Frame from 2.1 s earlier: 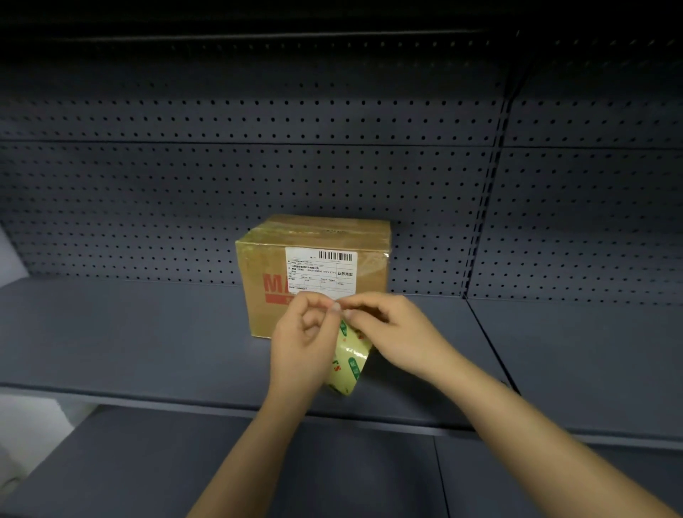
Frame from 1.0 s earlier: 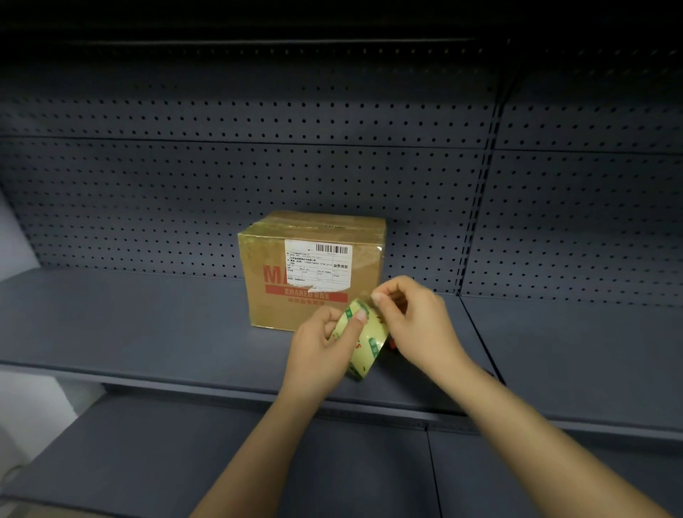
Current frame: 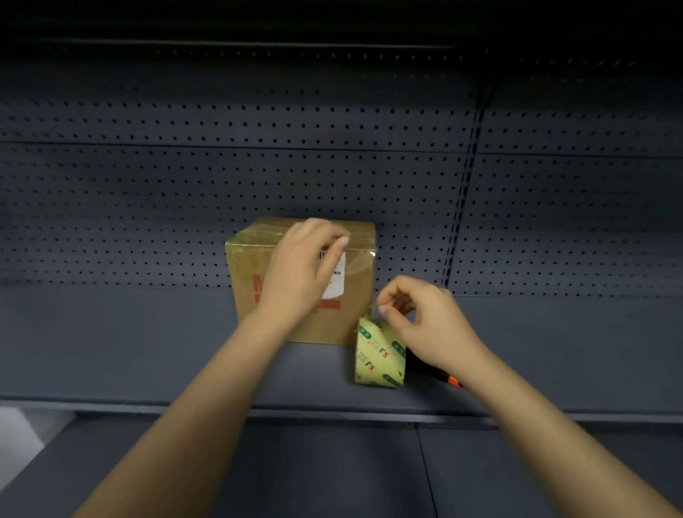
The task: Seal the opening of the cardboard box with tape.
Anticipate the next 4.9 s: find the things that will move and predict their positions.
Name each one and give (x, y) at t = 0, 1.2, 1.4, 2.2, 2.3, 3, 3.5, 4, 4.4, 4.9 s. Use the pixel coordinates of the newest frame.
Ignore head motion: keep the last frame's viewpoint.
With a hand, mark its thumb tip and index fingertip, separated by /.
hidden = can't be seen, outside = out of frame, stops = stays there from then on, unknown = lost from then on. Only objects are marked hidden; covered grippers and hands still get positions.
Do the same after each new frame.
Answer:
brown cardboard box: (303, 280) (297, 277) (297, 275) (272, 284) (266, 284) (261, 270) stops
yellow-green roll of clear tape: (380, 352) (376, 347) (377, 347) (318, 335) (303, 335) (269, 334) (277, 316) (283, 305) (281, 307) (271, 311)
left hand: (342, 239)/(342, 241) (376, 248)/(352, 249) (373, 263)/(350, 251) (283, 270)/(268, 264) (263, 271)/(251, 266) (268, 328)/(256, 355) (268, 272)/(262, 317) (273, 264)/(269, 310) (268, 267)/(270, 305) (257, 273)/(275, 295)
right hand: (384, 307)/(379, 308) (383, 304)/(378, 303) (382, 304)/(377, 303) (320, 288)/(313, 288) (303, 286)/(296, 286) (249, 277)/(250, 278) (234, 237)/(235, 235) (235, 240)/(234, 238) (233, 249)/(232, 246) (227, 258)/(224, 240)

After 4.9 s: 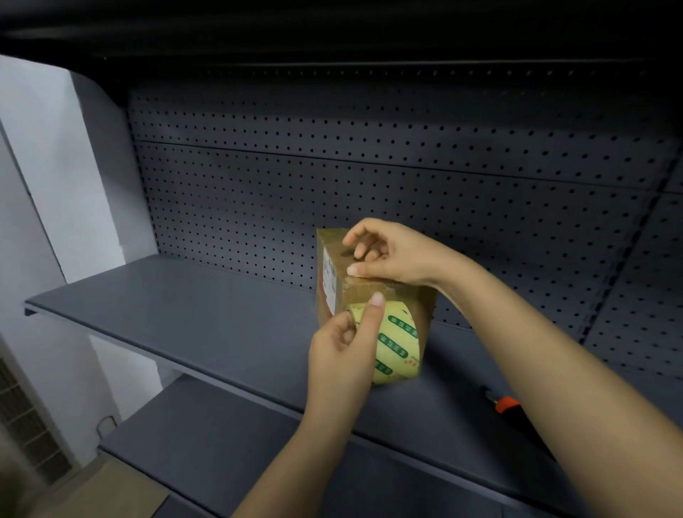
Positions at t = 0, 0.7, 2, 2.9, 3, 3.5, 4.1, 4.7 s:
yellow-green roll of clear tape: (387, 341) (384, 347) (371, 375) (371, 382) stops
black and orange utility knife: (531, 427) (531, 427) (531, 427) (545, 411) (535, 397) (424, 355) (414, 340) (456, 341)
left hand: (381, 299)/(391, 323) (382, 316)/(398, 330) (365, 327)/(362, 363) (362, 333)/(353, 374) (350, 332)/(340, 360) (344, 332)/(348, 342) (336, 333)/(342, 338) (337, 334)/(345, 340)
right hand: (348, 274)/(347, 255) (350, 290)/(345, 281) (397, 293)/(391, 281) (508, 390)/(512, 377) (497, 373)/(489, 348) (388, 342)/(399, 321) (383, 329)/(390, 311) (426, 334)/(445, 327)

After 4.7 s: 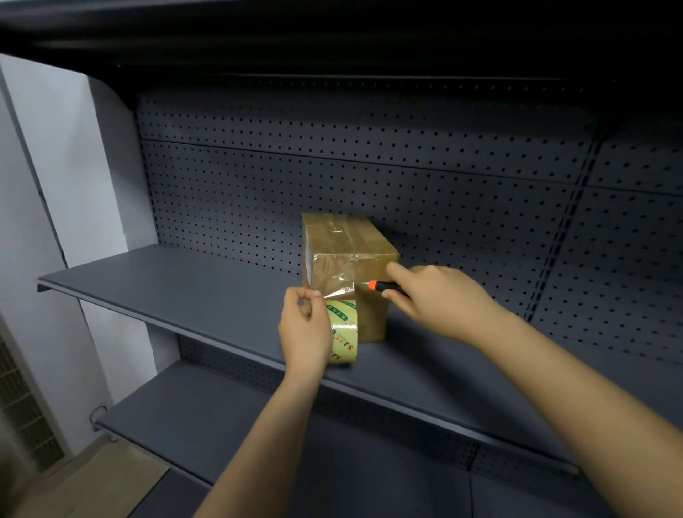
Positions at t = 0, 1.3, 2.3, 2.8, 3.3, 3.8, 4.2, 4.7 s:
brown cardboard box: (348, 269) (344, 277) (337, 279) (336, 276) stops
yellow-green roll of clear tape: (336, 331) (336, 339) (305, 337) (305, 331) (302, 332) (286, 327) (279, 327) (270, 320)
black and orange utility knife: (401, 288) (416, 357) stops
left hand: (313, 294)/(319, 298) (314, 297)/(316, 310) (283, 295)/(285, 309) (291, 289)/(289, 304) (294, 290)/(291, 304) (286, 283)/(280, 294) (287, 289)/(281, 296) (267, 308)/(266, 324)
right hand: (382, 290)/(399, 285) (331, 261)/(325, 243) (313, 258)/(322, 247) (343, 273)/(321, 247) (350, 262)/(325, 246) (298, 269)/(304, 253) (298, 289)/(299, 293) (295, 280)/(295, 285)

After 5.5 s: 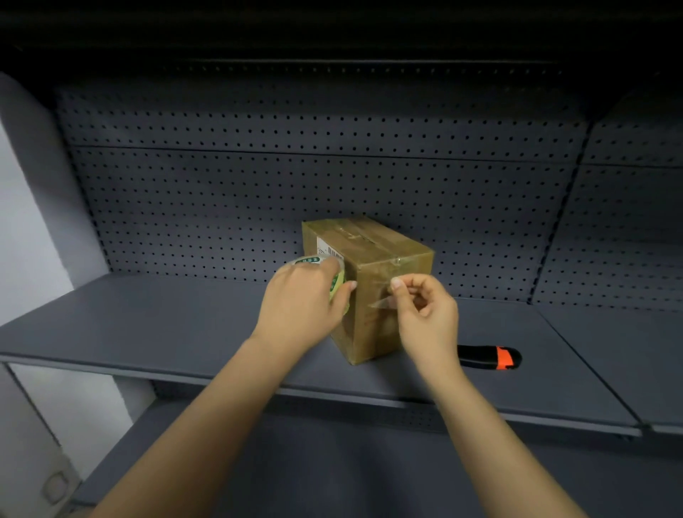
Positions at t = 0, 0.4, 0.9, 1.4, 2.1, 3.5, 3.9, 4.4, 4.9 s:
brown cardboard box: (366, 283) (366, 283) (366, 283) (366, 284) (371, 280) (350, 278) stops
yellow-green roll of clear tape: (320, 281) (324, 281) (322, 280) (326, 278) (333, 295) (346, 283) (332, 272) (338, 278) (347, 279)
left hand: (351, 283)/(330, 287) (353, 278)/(333, 281) (352, 272)/(332, 274) (355, 272)/(333, 277) (349, 293)/(330, 291) (372, 288)/(354, 276) (348, 273)/(331, 266) (348, 261)/(342, 260) (357, 257)/(347, 261)
right hand: (396, 280)/(395, 284) (396, 276)/(394, 281) (389, 273)/(391, 278) (375, 262)/(368, 240) (354, 276)/(354, 256) (383, 264)/(382, 255) (384, 267)/(385, 260) (384, 259)/(380, 253) (460, 359)/(453, 347)

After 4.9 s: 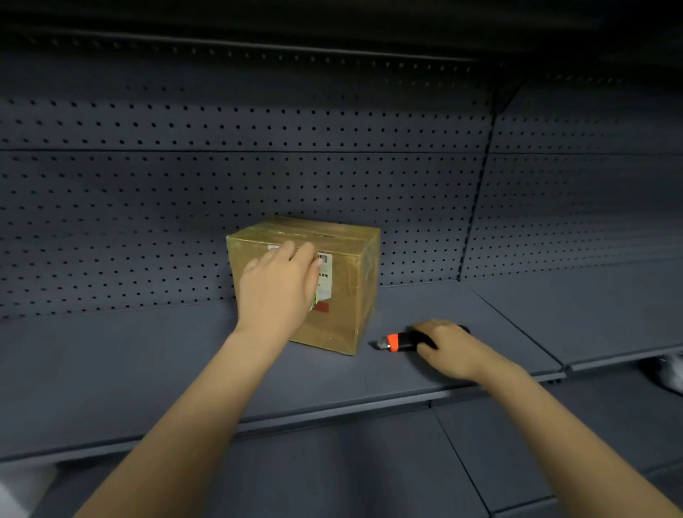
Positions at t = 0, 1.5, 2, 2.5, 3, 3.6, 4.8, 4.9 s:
yellow-green roll of clear tape: (304, 286) hidden hidden hidden (275, 301) (295, 301) (302, 323) (300, 322)
black and orange utility knife: (422, 340) (398, 342) (415, 335) (412, 339) (407, 345) stops
left hand: (311, 261)/(301, 266) (318, 258)/(310, 261) (318, 259)/(310, 264) (312, 266)/(304, 268) (282, 259)/(275, 269) (299, 264)/(293, 275) (307, 290)/(305, 285) (306, 293)/(303, 284)
right hand: (418, 345)/(409, 334) (394, 345)/(397, 352) (406, 318)/(420, 302) (343, 262)/(338, 248) (341, 263)/(344, 247) (343, 274)/(343, 247) (318, 288)/(317, 285) (317, 286)/(316, 289)

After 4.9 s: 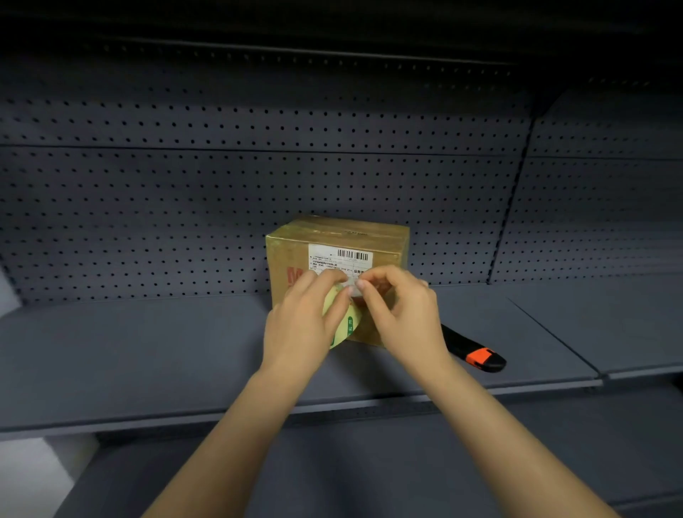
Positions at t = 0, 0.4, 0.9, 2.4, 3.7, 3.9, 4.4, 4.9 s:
brown cardboard box: (338, 269) (338, 269) (338, 269) (356, 279) (336, 285) stops
yellow-green roll of clear tape: (337, 316) (327, 319) (306, 345) (286, 351) stops
left hand: (349, 287)/(345, 278) (335, 297)/(316, 302) (331, 352)/(311, 353) (366, 294)/(329, 266) (336, 310)/(329, 302) (339, 309)/(332, 313) (345, 268)/(343, 261) (351, 270)/(353, 266)
right hand: (360, 281)/(359, 284) (351, 288)/(350, 291) (351, 309)/(352, 305) (358, 277)/(357, 258) (364, 264)/(351, 253) (372, 264)/(352, 253) (362, 262)/(361, 263) (359, 269)/(357, 258)

